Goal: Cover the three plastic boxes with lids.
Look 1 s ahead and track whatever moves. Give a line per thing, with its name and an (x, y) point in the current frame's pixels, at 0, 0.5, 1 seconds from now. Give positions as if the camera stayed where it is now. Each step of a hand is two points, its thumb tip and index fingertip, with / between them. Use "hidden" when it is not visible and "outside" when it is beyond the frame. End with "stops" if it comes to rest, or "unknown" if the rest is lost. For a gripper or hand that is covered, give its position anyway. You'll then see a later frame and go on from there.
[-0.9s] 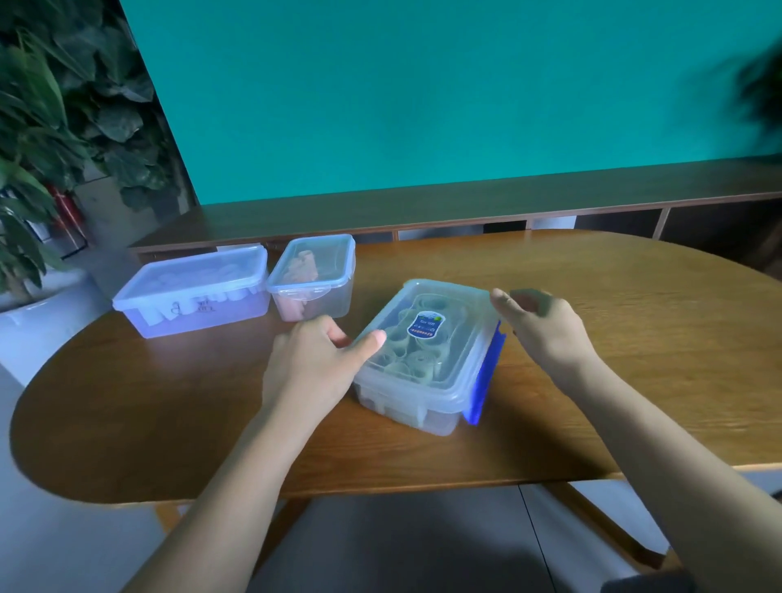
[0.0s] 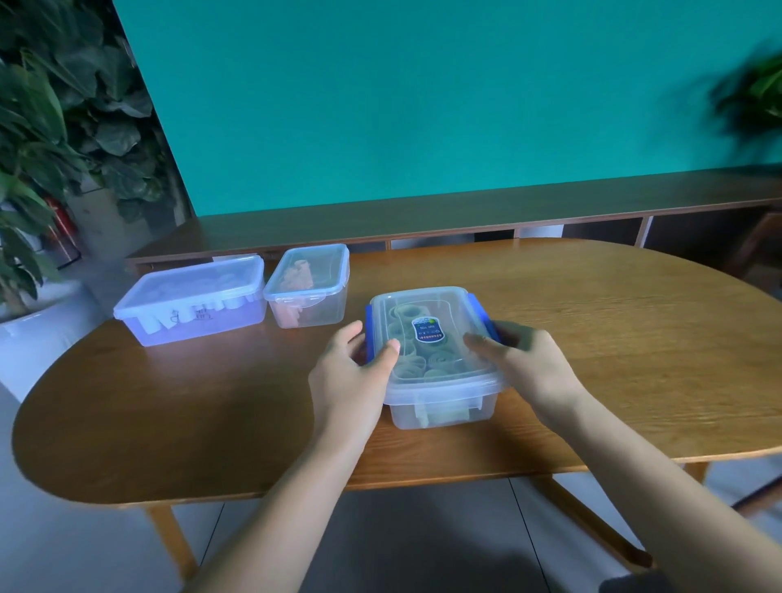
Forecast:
clear lidded plastic box with blue latches and green contents: (433, 356) (432, 354) (421, 323)
left hand: (395, 339)/(362, 318) (387, 338)/(373, 311) (429, 357)/(396, 305)
right hand: (466, 337)/(466, 340) (480, 334)/(495, 358) (433, 341)/(443, 296)

